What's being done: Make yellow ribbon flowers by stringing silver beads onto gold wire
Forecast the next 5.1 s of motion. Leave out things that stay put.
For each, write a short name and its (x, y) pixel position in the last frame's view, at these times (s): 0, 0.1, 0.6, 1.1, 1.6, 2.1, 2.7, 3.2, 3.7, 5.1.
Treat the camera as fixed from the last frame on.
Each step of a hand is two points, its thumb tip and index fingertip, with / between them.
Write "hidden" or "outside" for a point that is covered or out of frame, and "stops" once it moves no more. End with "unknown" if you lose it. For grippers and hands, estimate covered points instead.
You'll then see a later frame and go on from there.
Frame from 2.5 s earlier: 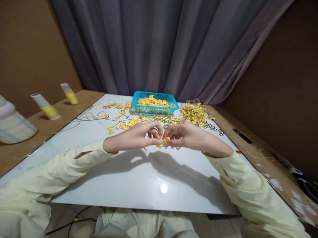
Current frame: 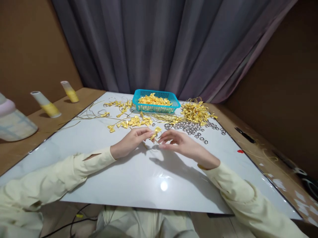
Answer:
yellow ribbon bow with gold loop and silver bead: (156, 135) (156, 137) (153, 139) (155, 141) (154, 140) (151, 137) (152, 138) (153, 140) (156, 149) (159, 155)
needle with thin yellow thread: hidden hidden (169, 164) (177, 165) (187, 166) (198, 168) (208, 170) (218, 173) (230, 177) (161, 147)
left hand: (155, 132)/(154, 141) (155, 136)/(154, 144) (154, 138)/(153, 145) (154, 140)/(153, 148) (153, 140)/(154, 146) (151, 135)/(151, 143) (152, 137)/(151, 145) (153, 139)/(151, 147) (156, 147)/(154, 156) (158, 155)/(154, 162)
right hand: (159, 146)/(160, 140) (155, 152)/(155, 140) (173, 167)/(174, 171) (154, 147)/(156, 143) (149, 146)/(156, 147) (198, 171)/(210, 189) unknown

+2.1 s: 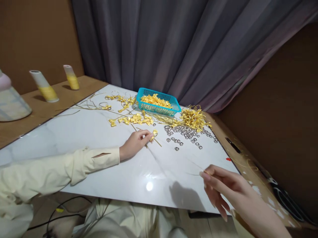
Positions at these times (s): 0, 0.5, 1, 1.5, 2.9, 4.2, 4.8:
yellow ribbon bow with gold loop and silver bead: (154, 136) (154, 137) (155, 139) (158, 148) (160, 154) (161, 154) (159, 147)
needle with thin yellow thread: (198, 169) (207, 173) (216, 176) (227, 180) (163, 147) (161, 147) hidden
left hand: (154, 134)/(152, 142) (155, 136)/(152, 143) (155, 138)/(152, 146) (158, 146)/(154, 154) (160, 154)/(154, 160) (159, 155)/(156, 161) (158, 149)/(156, 154)

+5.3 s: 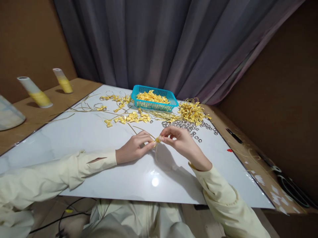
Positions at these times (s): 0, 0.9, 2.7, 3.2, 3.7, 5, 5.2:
yellow ribbon bow with gold loop and silver bead: (157, 141) (157, 143) (153, 134) (151, 132) (149, 131) (160, 157) (160, 160)
left hand: (155, 143)/(153, 149) (155, 144)/(154, 149) (151, 135)/(150, 141) (150, 132)/(149, 139) (149, 129)/(148, 136) (161, 155)/(155, 164) (161, 159)/(155, 167)

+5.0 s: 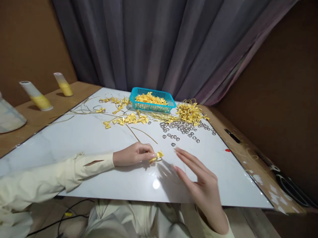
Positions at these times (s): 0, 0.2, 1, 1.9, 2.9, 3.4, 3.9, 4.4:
yellow ribbon bow with gold loop and silver bead: (157, 157) (156, 160) (155, 163) (145, 133) (153, 143) (152, 140) stops
needle with thin yellow thread: hidden hidden hidden (159, 177) (160, 162) (158, 139) (158, 142) (158, 142)
left hand: (157, 155)/(152, 164) (157, 159)/(151, 167) (157, 159)/(153, 168) (146, 131)/(145, 137) (155, 141)/(152, 148) (153, 137)/(151, 145) stops
right hand: (177, 168)/(174, 154) (165, 166)/(158, 155) (164, 165)/(156, 162) (163, 189)/(161, 201) (165, 159)/(163, 158) (168, 141)/(161, 144) (167, 145)/(160, 148) (166, 145)/(160, 149)

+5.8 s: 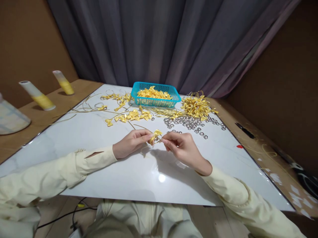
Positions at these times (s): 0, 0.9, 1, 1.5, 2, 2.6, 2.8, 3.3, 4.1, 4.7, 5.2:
yellow ribbon bow with gold loop and silver bead: (155, 136) (154, 135) (154, 136) (154, 136) (155, 137) (155, 138) (154, 138) (155, 138) (155, 144) (153, 148) (153, 147)
left hand: (154, 136)/(153, 144) (154, 135)/(151, 141) (154, 136)/(152, 140) (153, 136)/(153, 141) (154, 136)/(152, 142) (154, 137)/(152, 142) (154, 137)/(152, 142) (154, 136)/(152, 143) (156, 142)/(154, 149) (156, 144)/(151, 151) (157, 142)/(152, 151)
right hand: (164, 140)/(163, 147) (162, 139)/(161, 145) (162, 139)/(161, 145) (163, 140)/(162, 147) (163, 141)/(162, 147) (160, 140)/(161, 147) (160, 141)/(161, 147) (160, 141)/(161, 146) (170, 139)/(169, 131) (161, 146)/(158, 146) (163, 145)/(158, 147)

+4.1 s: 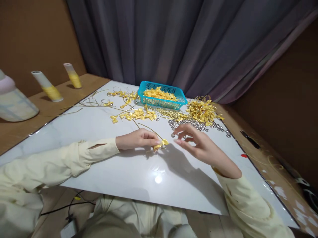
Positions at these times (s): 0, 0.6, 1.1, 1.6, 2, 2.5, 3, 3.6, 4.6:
right hand: (176, 141)/(175, 134) (166, 148)/(163, 147) (169, 147)/(164, 148) (169, 146)/(165, 145) (168, 149)/(163, 147) (166, 149)/(164, 151) (167, 148)/(163, 149) (167, 147)/(163, 149) (167, 146)/(165, 145)

